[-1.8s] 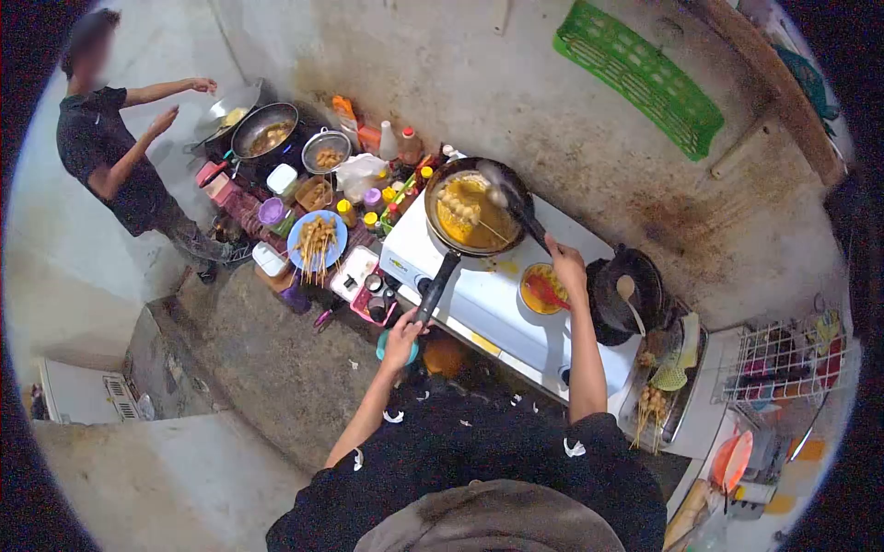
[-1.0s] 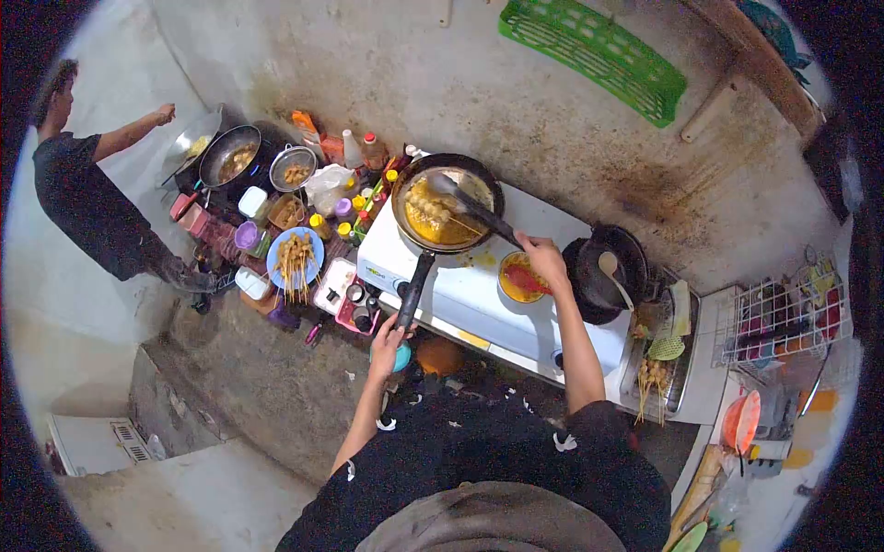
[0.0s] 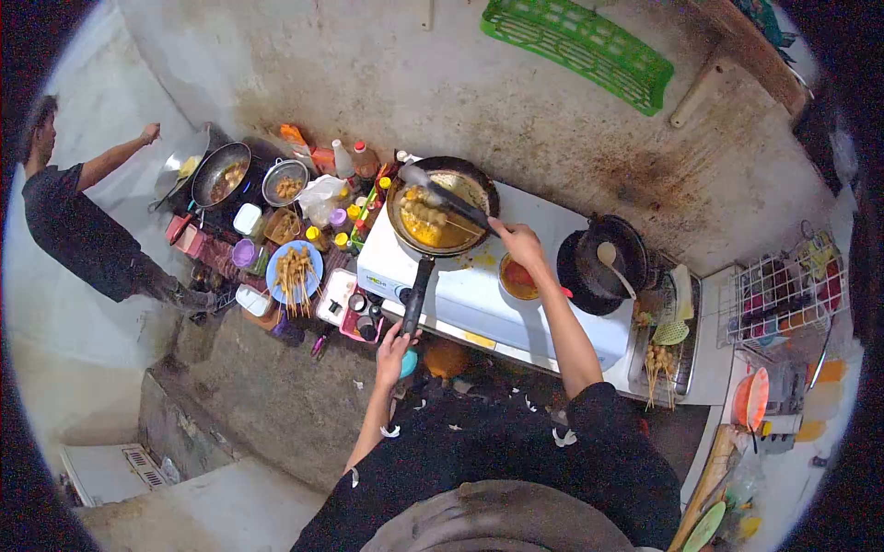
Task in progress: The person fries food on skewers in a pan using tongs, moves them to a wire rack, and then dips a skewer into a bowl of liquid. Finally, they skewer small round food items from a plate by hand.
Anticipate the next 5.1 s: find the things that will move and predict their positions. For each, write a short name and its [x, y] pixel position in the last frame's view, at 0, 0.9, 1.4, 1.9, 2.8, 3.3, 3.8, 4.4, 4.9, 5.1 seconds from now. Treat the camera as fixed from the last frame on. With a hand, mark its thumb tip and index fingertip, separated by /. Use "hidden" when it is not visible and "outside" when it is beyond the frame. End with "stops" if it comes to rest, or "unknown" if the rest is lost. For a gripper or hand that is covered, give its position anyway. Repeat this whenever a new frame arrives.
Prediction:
black-handled metal tongs: [456, 203] [475, 206] [487, 209] [476, 208] [454, 195] [450, 192] [451, 192] [482, 206] [473, 207] [470, 202]
right hand: [493, 220]/[500, 230] [512, 221]/[522, 236] [519, 227]/[524, 242] [510, 225]/[518, 235] [486, 217]/[494, 232] [483, 215]/[491, 229] [480, 214]/[488, 229] [517, 224]/[518, 235] [509, 226]/[512, 235] [503, 224]/[508, 236]

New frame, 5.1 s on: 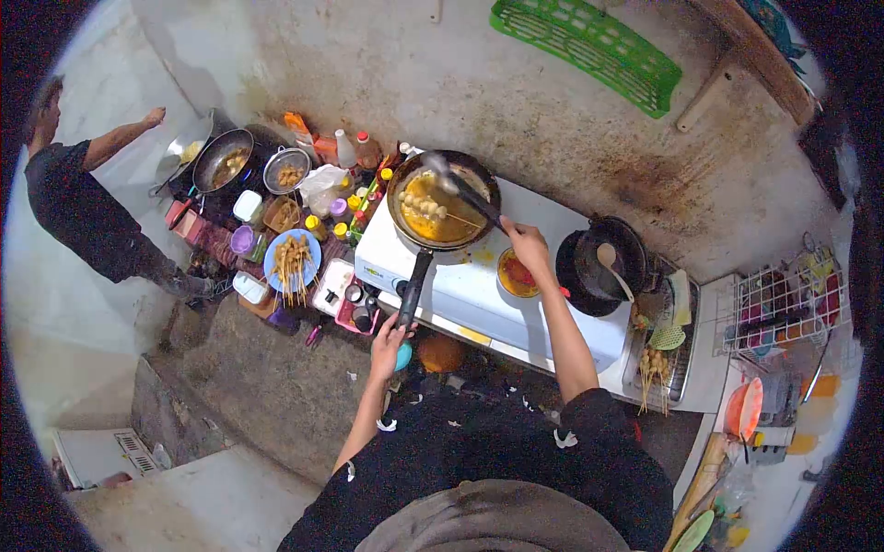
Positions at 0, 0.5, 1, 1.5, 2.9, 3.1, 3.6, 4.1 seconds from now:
black-handled metal tongs: [471, 196] [465, 195] [458, 194] [460, 194] [580, 286] [660, 349] [676, 425] [693, 402]
left hand: [403, 328]/[399, 313] [402, 326]/[400, 313] [402, 327]/[399, 313] [403, 327]/[400, 312] [487, 402]/[502, 392] [491, 423]/[500, 415] [554, 468]/[563, 456] [595, 483]/[599, 471]
right hand: [504, 220]/[508, 233] [498, 217]/[506, 229] [491, 214]/[498, 225] [491, 211]/[503, 230] [571, 346]/[583, 339] [629, 405]/[641, 404] [656, 445]/[661, 452] [677, 419]/[682, 424]

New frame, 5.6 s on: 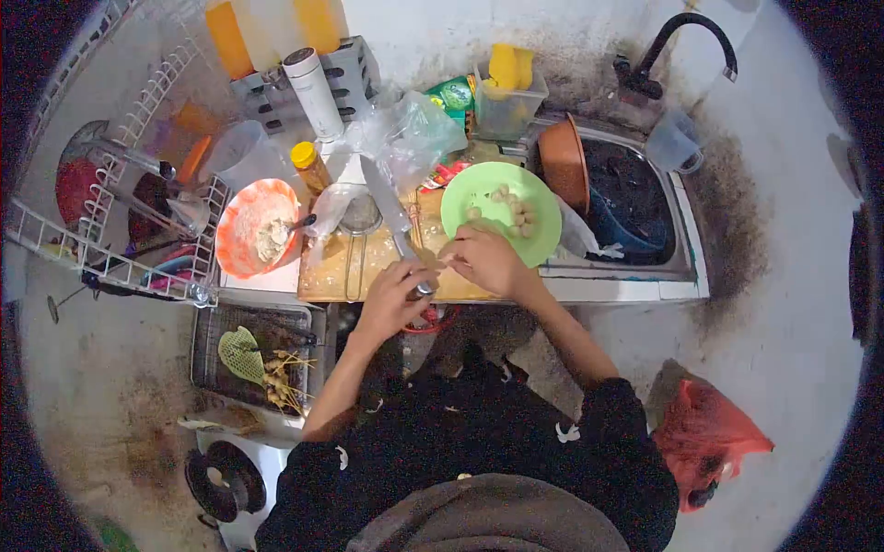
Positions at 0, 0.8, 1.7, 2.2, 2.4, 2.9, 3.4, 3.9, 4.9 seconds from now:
bamboo skewer: [420, 235] [423, 244] [472, 312] [544, 202] [532, 201] [551, 214] [531, 216] [521, 207] [551, 252]
small round meatball: [474, 213] [474, 213] [474, 213] [474, 213] [474, 213] [474, 213] [474, 213] [476, 210] [507, 248]
left hand: [426, 298]/[431, 274] [426, 290]/[420, 280] [432, 294]/[419, 275] [500, 265]/[508, 255] [532, 269]/[533, 264] [470, 243]/[436, 212] [471, 248]/[442, 215] [476, 245]/[445, 211] [515, 227]/[515, 215]
right hand: [455, 265]/[448, 258] [443, 275]/[430, 274] [483, 312]/[471, 308] [540, 219]/[538, 212] [534, 251]/[525, 238] [583, 231]/[567, 218] [568, 232]/[553, 222] [536, 225]/[530, 217] [576, 296]/[566, 287]

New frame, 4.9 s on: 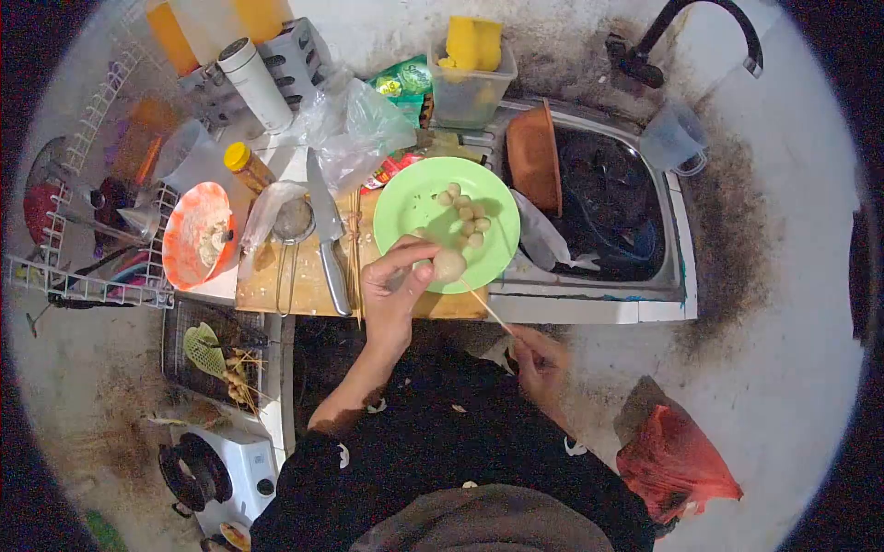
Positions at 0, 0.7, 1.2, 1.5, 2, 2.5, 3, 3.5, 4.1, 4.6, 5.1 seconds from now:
bamboo skewer: [475, 294] [477, 287] [468, 277] [529, 200] [492, 197] [489, 194] [482, 194] [458, 250] [464, 265] [467, 261] [503, 238]
small round meatball: [447, 265] [456, 263] [458, 267] [510, 186] [485, 196] [481, 195] [472, 193] [453, 238] [460, 257] [462, 251] [488, 222]
small round meatball: [445, 199] [445, 199] [445, 199] [445, 199] [445, 199] [445, 199] [445, 199] [409, 207] [420, 231] [433, 233] [464, 207]
left hand: [422, 264]/[429, 245] [445, 272]/[443, 256] [447, 279]/[447, 265] [402, 257]/[372, 223] [403, 260]/[367, 224] [403, 260]/[370, 224] [404, 262]/[370, 221] [399, 227]/[388, 203] [414, 233]/[419, 224] [431, 236]/[433, 231] [412, 235]/[409, 208]
right hand: [516, 338]/[507, 325] [512, 335]/[510, 319] [510, 320]/[507, 302] [580, 234]/[572, 216] [539, 222]/[525, 206] [533, 215]/[523, 205] [521, 211]/[520, 211] [500, 286]/[492, 283] [509, 305]/[506, 292] [511, 303]/[506, 286] [545, 268]/[542, 259]

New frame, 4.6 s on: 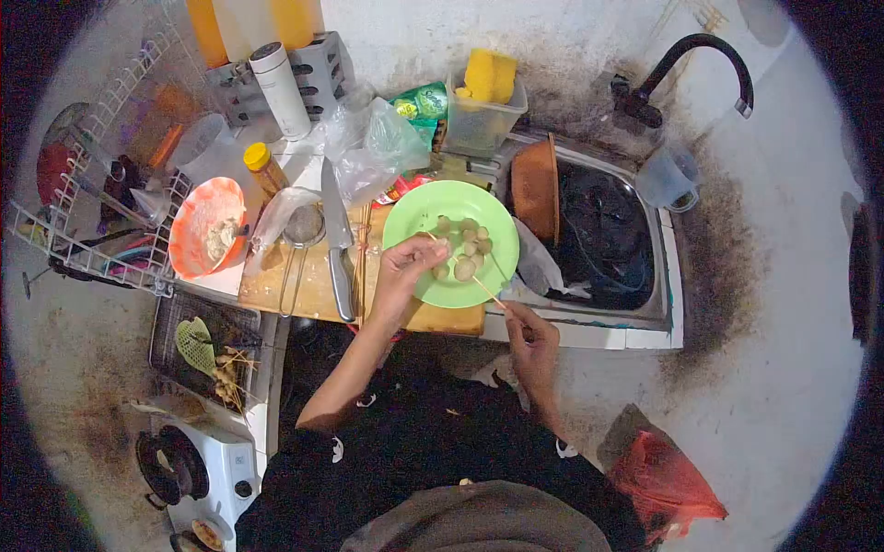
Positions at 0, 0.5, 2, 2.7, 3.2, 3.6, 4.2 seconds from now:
bamboo skewer: [471, 276] [505, 258] [462, 251] [479, 243] [472, 260] [469, 258] [464, 259]
small round meatball: [464, 269] [491, 244] [451, 252] [471, 240] [468, 255] [464, 253] [458, 257]
small round meatball: [439, 250] [470, 228] [436, 253] [448, 229] [452, 237] [449, 237] [442, 239]
small round meatball: hidden hidden [423, 253] [431, 222] [438, 220] [435, 219] [429, 222]
left hand: [441, 250]/[443, 245] [423, 247]/[421, 223] [416, 276]/[413, 254] [419, 251]/[402, 219] [436, 235]/[445, 228] [435, 235]/[442, 227] [417, 218]/[429, 215]
right hand: [508, 318]/[505, 303] [542, 288]/[539, 280] [505, 253]/[506, 254] [526, 268]/[522, 267] [506, 297]/[498, 291] [501, 298]/[494, 292] [497, 300]/[492, 294]

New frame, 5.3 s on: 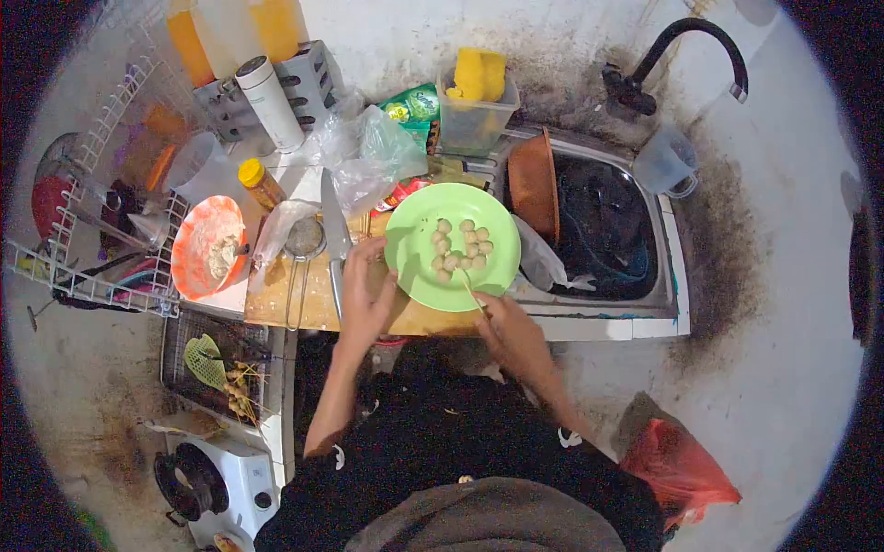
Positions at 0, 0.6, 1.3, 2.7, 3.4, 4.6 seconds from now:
bamboo skewer: [367, 235] [367, 235] [343, 334] [449, 304] [475, 260] [452, 234]
left hand: [390, 270]/[377, 242] [352, 281]/[361, 257] [354, 286]/[363, 266] [428, 321]/[421, 291] [418, 297]/[379, 251] [420, 296]/[380, 252]
right hand: [484, 319]/[483, 299] [379, 339]/[365, 333] [389, 387]/[373, 370] [485, 295]/[473, 296] [511, 267]/[500, 262] [463, 223]/[468, 223]

